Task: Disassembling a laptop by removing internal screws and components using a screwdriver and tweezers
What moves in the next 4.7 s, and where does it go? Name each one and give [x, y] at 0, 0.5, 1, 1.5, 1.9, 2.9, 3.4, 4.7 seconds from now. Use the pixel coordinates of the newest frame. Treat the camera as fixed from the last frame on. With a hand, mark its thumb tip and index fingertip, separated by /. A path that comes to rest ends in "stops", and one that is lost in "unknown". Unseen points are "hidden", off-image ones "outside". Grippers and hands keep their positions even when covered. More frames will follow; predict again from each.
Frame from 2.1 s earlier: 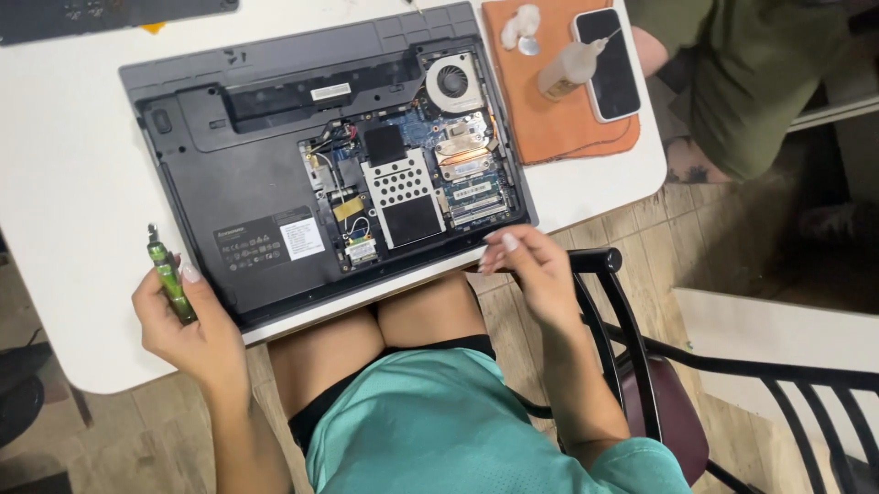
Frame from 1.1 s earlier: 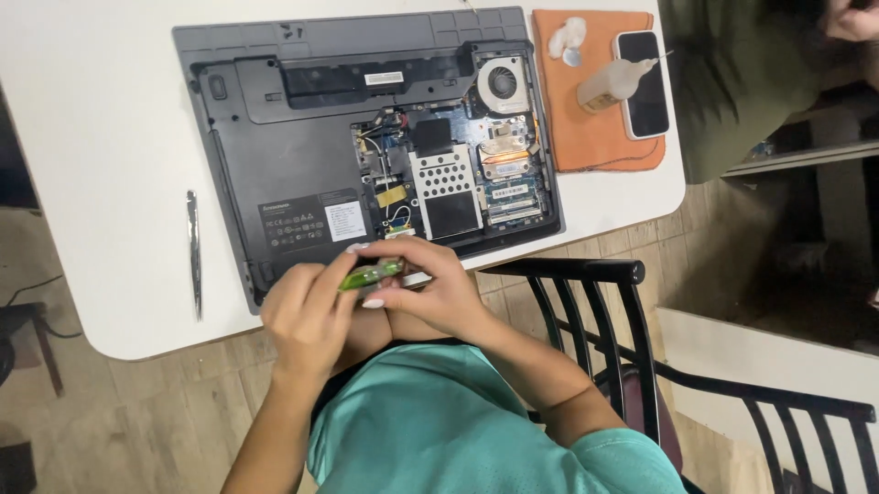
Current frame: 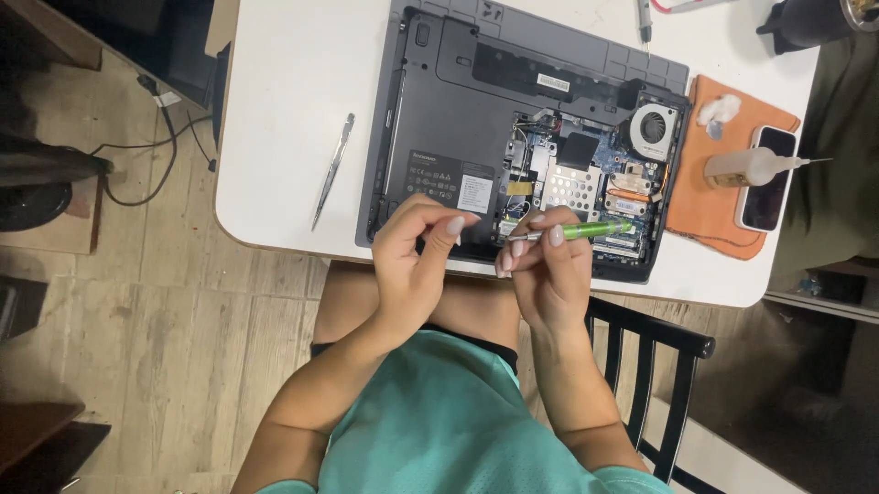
green pen-style screwdriver: [577, 231] [551, 237] [544, 196] [479, 172] [503, 216] [459, 150] [454, 142] [454, 142]
left hand: [458, 212]/[473, 219] [493, 243]/[500, 235] [353, 200]/[328, 161] [409, 190]/[413, 169] [470, 209]/[471, 193] [390, 177]/[394, 179] [367, 177]/[374, 180] [363, 175]/[370, 185]
right hand: [555, 230]/[534, 223] [545, 237]/[517, 231] [516, 204]/[496, 220] [473, 186]/[473, 196] [488, 232]/[488, 233] [444, 174]/[475, 197] [566, 18]/outside outside

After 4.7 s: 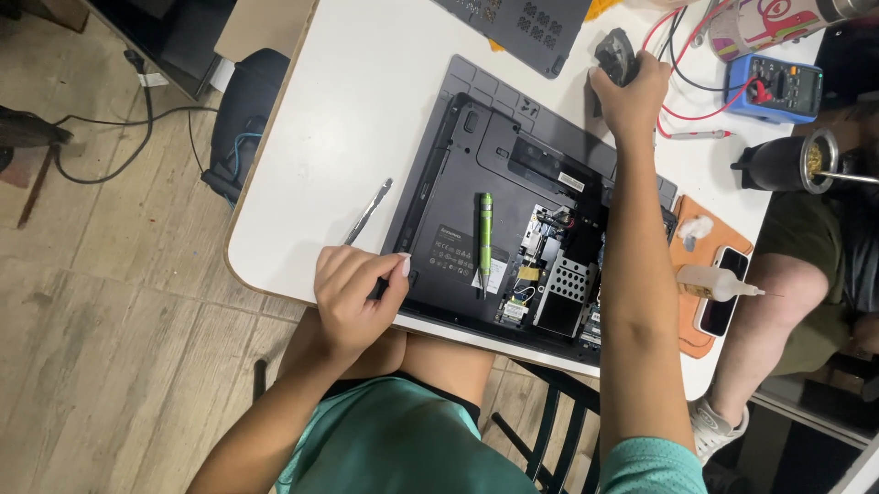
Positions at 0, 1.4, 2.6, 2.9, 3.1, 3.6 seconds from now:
curved dark plastic piece: [614, 59] [847, 162] [433, 266] [426, 268] [423, 268] [448, 259]
left hand: [399, 256]/[403, 265] [395, 263]/[398, 266] [345, 282]/[376, 284] [349, 282]/[373, 283] [349, 281]/[372, 282] [342, 284]/[367, 284]
right hand: [596, 69]/[627, 61] [794, 202]/[821, 200] [433, 278]/[450, 244] [429, 279]/[441, 245] [426, 278]/[436, 245] [438, 267]/[463, 231]

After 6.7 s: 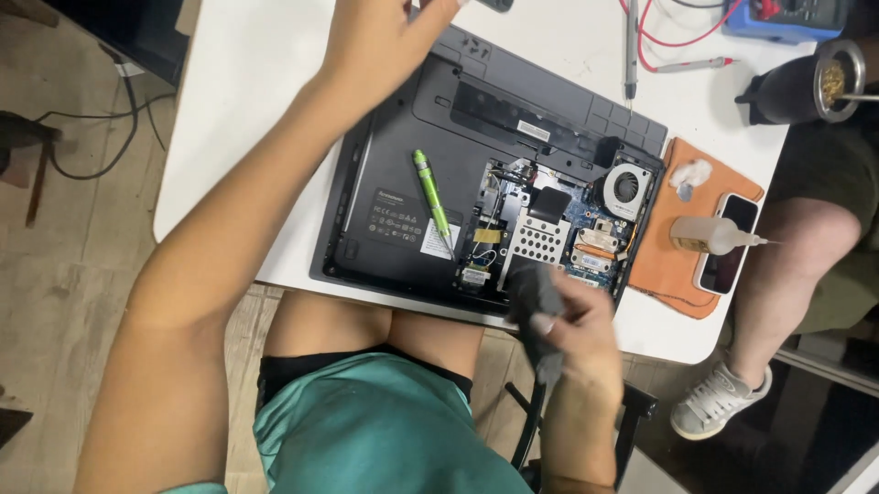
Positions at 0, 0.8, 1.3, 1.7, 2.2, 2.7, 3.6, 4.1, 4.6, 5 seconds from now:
green pen-style screwdriver: [433, 198] [433, 198] [433, 198] [435, 190] [421, 212] [465, 273] [448, 285] [449, 286] [485, 174] [470, 74]
curved dark plastic piece: [537, 316] outside outside [589, 2] stops
metal tweezers: [281, 194] [281, 194] [281, 194] [281, 194] [283, 173] [285, 163] stops
right hand: [530, 316]/[521, 284] outside unknown

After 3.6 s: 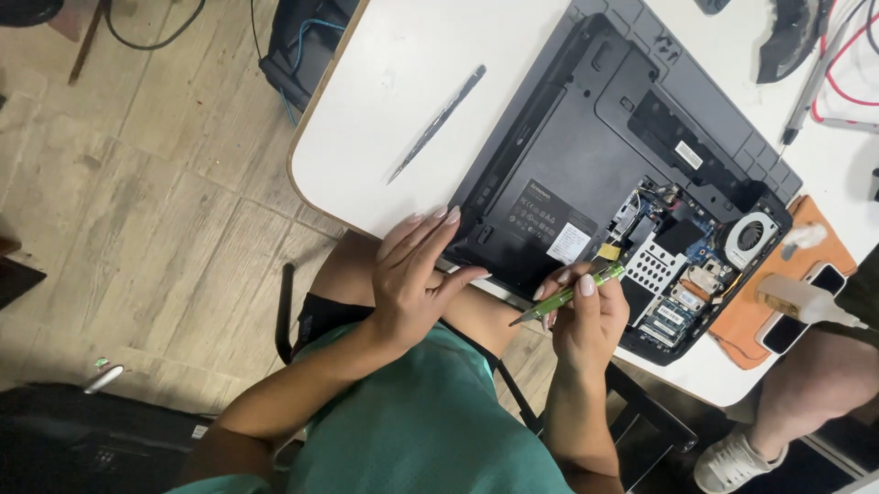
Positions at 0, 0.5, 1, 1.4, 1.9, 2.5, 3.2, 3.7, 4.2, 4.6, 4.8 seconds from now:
green pen-style screwdriver: [567, 295] [569, 297] [669, 205] [708, 100] [674, 99] [679, 57] [669, 87] [663, 104] [643, 67] [635, 67] [630, 58]
left hand: [488, 265]/[456, 220] [482, 259]/[461, 224] [516, 212]/[517, 171] [567, 166]/[566, 103] [567, 157]/[571, 96] [637, 33]/[643, 12] [739, 19]/[715, 66] [604, 115]/[616, 90] [632, 81]/[611, 80] [603, 77]/[588, 82] [636, 91]/[603, 80]
right hand: [590, 276]/[567, 277] [587, 284]/[565, 285] [696, 210]/[675, 199] [737, 97]/[719, 98] [652, 101]/[671, 91] [642, 103]/[660, 89] [665, 127]/[670, 124] [629, 99]/[642, 81] [773, 32]/[696, 88] [757, 35]/[719, 109] [720, 26]/[722, 97]

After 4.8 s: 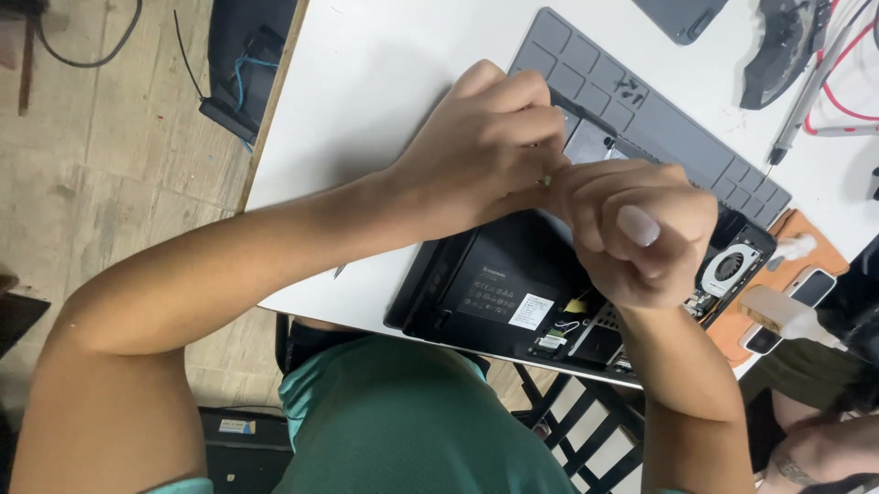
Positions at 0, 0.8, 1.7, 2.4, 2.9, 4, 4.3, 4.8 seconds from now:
green pen-style screwdriver: [552, 180] [551, 184] [583, 202] [605, 208] [595, 208] [565, 201] [566, 205] [550, 202]
left hand: [573, 184]/[535, 175] [568, 183]/[537, 181] [559, 190]/[536, 188] [514, 203]/[530, 110] [514, 210]/[524, 114] [513, 200]/[526, 101] [509, 201]/[525, 104] [509, 143]/[520, 120]
right hand: [625, 210]/[645, 248] [647, 178]/[607, 238] [573, 208]/[566, 201] [589, 215]/[594, 193] [583, 210]/[594, 224] [577, 228]/[568, 184] [568, 226]/[573, 189] [612, 214]/[561, 199]

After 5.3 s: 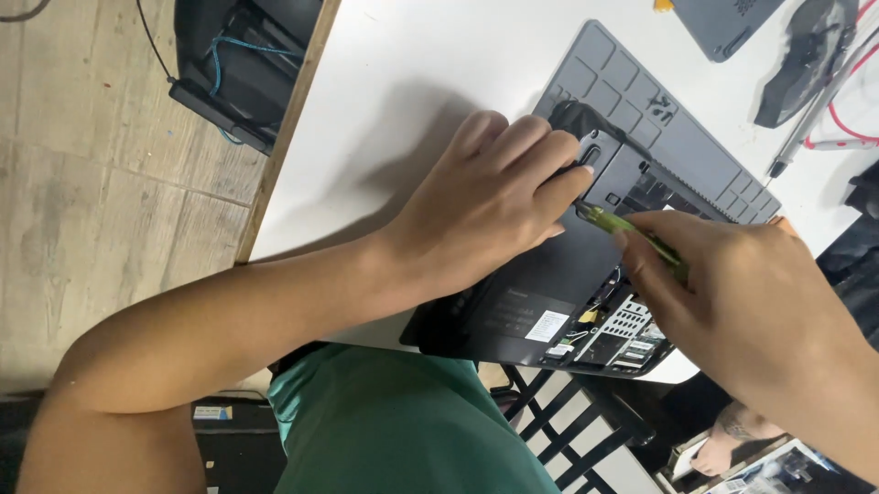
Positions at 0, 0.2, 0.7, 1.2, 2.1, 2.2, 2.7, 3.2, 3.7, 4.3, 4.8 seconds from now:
green pen-style screwdriver: [635, 237] [634, 236] [667, 245] [653, 248] [629, 241] [634, 242] [617, 231] [617, 223] [617, 216] [588, 219] [603, 218]
left hand: [552, 218]/[570, 173] [551, 221]/[570, 176] [551, 229]/[571, 156] [549, 227]/[577, 152] [581, 209]/[592, 190] [605, 225]/[602, 201] [617, 213]/[593, 206] [596, 202]/[586, 220] [606, 212]/[589, 207] [584, 221]/[581, 215] [599, 200]/[582, 208]
right hand: [628, 245]/[625, 242] [623, 241]/[613, 238] [648, 258]/[650, 234] [632, 253]/[630, 227] [615, 247]/[644, 249] [613, 246]/[648, 244] [601, 234]/[649, 243] [639, 242]/[623, 216] [599, 215]/[661, 272] [668, 225]/[658, 251] [623, 229]/[606, 270]

